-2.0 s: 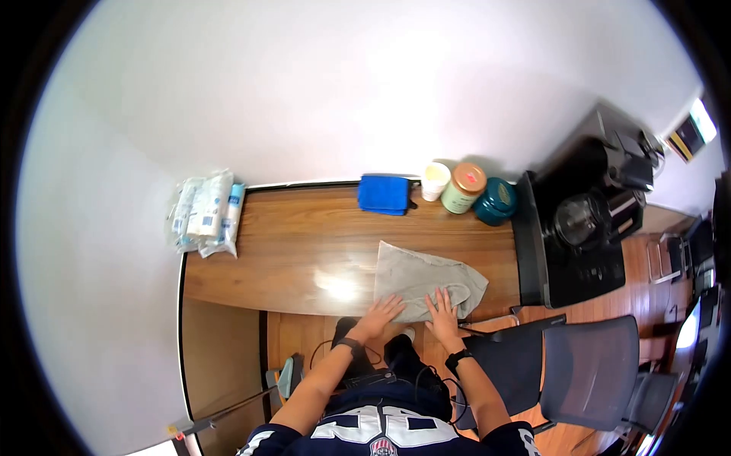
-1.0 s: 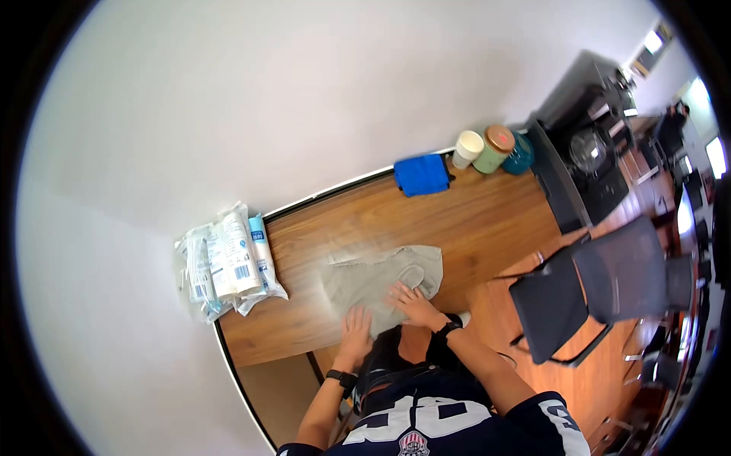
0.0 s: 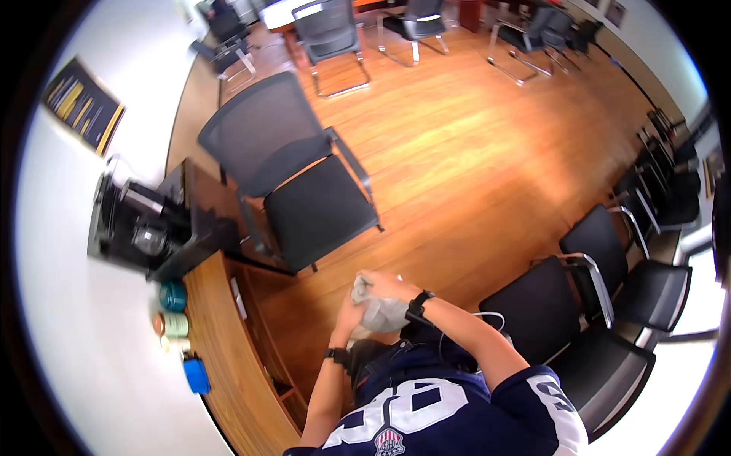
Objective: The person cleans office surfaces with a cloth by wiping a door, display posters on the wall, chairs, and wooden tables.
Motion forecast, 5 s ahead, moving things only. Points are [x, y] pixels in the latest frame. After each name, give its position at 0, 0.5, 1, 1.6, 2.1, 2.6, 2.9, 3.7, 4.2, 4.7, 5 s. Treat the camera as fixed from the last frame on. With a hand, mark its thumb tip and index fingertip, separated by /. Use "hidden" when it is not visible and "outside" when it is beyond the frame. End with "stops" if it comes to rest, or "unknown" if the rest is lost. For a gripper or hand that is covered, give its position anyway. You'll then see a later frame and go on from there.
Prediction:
gray cleaning cloth: [378, 308] [397, 244] [466, 162] [496, 154] [513, 134] [590, 69] [596, 64] [562, 24] [550, 7] [556, 9] [558, 9]
left hand: [370, 300]/[364, 285] [393, 247]/[387, 242] [459, 164]/[455, 160] [490, 153]/[488, 152] [511, 132]/[507, 132] [589, 70]/[586, 73] [596, 56]/[593, 58] [550, 17]/[547, 14] [550, 13]/[547, 5] [555, 12]/[553, 8] [558, 11]/[556, 8]
right hand: [364, 289]/[358, 281] [636, 201]/[648, 174] [659, 106]/[657, 89] [673, 85]/[669, 74] [605, 122]/[604, 124] [600, 90]/[606, 93] [597, 67]/[602, 70] [571, 27]/[570, 26] [552, 8]/[552, 5] [555, 9]/[554, 7] [558, 8]/[558, 7]

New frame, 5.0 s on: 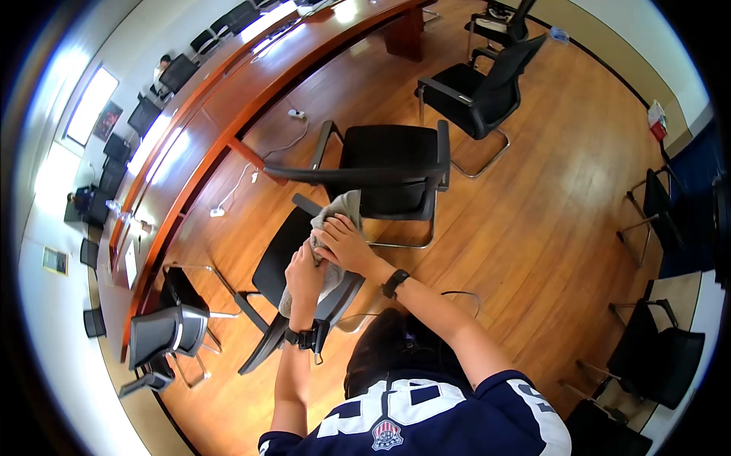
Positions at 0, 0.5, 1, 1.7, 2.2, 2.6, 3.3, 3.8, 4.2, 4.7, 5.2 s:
gray cleaning cloth: [326, 243] [431, 165] [432, 167] [505, 125] [545, 50] [530, 42] [544, 36] [553, 38] [561, 35] [550, 10] [517, 0]
left hand: [324, 257]/[312, 241] [406, 183]/[407, 155] [432, 179]/[424, 159] [505, 129]/[499, 124] [531, 55]/[534, 41] [525, 53]/[518, 40] [546, 41]/[538, 37] [551, 35]/[548, 33] [559, 36]/[556, 33] [546, 18]/[543, 17] [520, 6]/[516, 6]
right hand: [318, 250]/[316, 232] [430, 185]/[431, 154] [447, 179]/[432, 154] [513, 126]/[502, 116] [550, 61]/[553, 45] [529, 38]/[527, 35] [543, 31]/[542, 32] [557, 34]/[554, 37] [566, 31]/[564, 31] [553, 4]/[553, 2] outside

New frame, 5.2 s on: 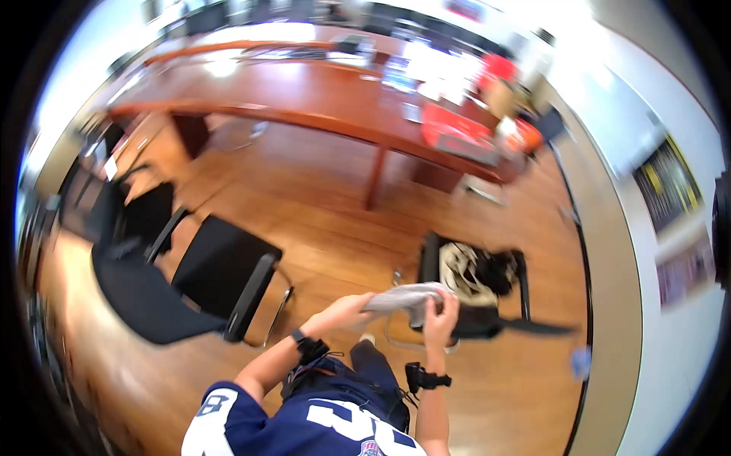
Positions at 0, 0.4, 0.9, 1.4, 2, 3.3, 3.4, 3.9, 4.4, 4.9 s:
gray cleaning cloth: [407, 299] [375, 242] [336, 146] [326, 122] [279, 92] [251, 79] [253, 81] [264, 94] [274, 94] [255, 101]
left hand: [377, 314]/[379, 302] [355, 267]/[352, 258] [322, 168]/[325, 165] [307, 120]/[308, 120] [257, 98]/[254, 92] [236, 40]/[229, 37] [233, 17]/[225, 14] [232, 9]/[223, 2] [274, 88]/[271, 80] [244, 107]/[249, 97]
right hand: [430, 300]/[437, 291] [392, 229]/[394, 221] [346, 146]/[350, 130] [326, 122]/[335, 113] [273, 93]/[275, 85] [252, 77]/[255, 71] [255, 79]/[258, 74] [267, 93]/[271, 86] [277, 103]/[280, 93] [260, 106]/[256, 96]

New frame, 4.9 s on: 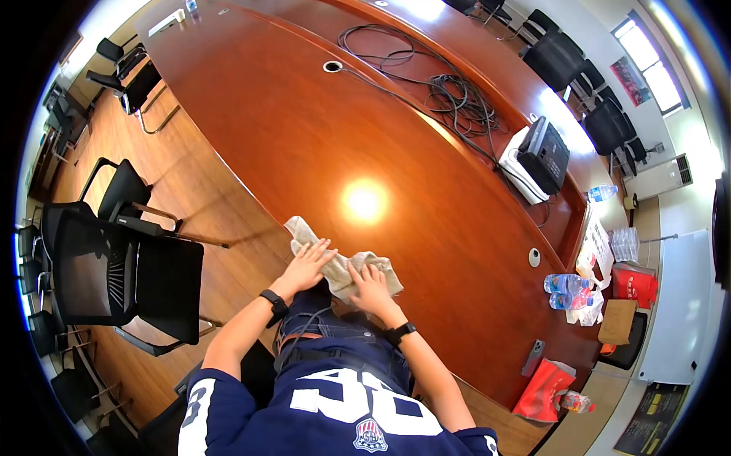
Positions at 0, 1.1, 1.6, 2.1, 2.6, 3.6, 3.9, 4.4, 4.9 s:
gray cleaning cloth: [345, 271] [330, 198] [386, 247] [418, 266] [465, 226] [419, 206] [344, 211] [317, 215] [321, 220]
left hand: [320, 273]/[336, 250] [331, 183]/[342, 165] [367, 250]/[389, 230] [416, 264]/[440, 255] [465, 226]/[480, 210] [401, 209]/[415, 195] [319, 218]/[332, 201] [294, 235]/[303, 210] [297, 243]/[310, 215]
right hand: [352, 297]/[349, 263] [327, 220]/[346, 192] [399, 254]/[413, 236] [404, 282]/[433, 277] [449, 241]/[479, 230] [417, 211]/[435, 188] [342, 219]/[356, 189] [319, 227]/[327, 193] [323, 235]/[330, 201]

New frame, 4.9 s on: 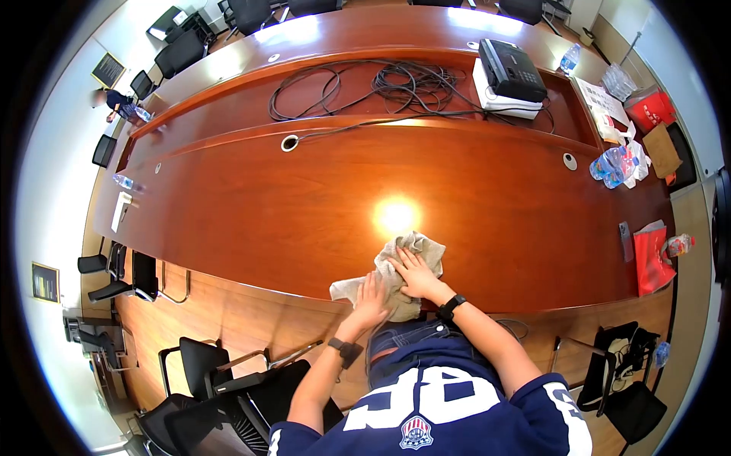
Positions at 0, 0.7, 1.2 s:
gray cleaning cloth: [393, 277] [480, 284] [435, 247]
left hand: [388, 309]/[381, 280] [461, 299]/[481, 269] [422, 260]/[427, 228]
right hand: [404, 287]/[389, 257] [484, 310]/[501, 270] [444, 264]/[451, 219]

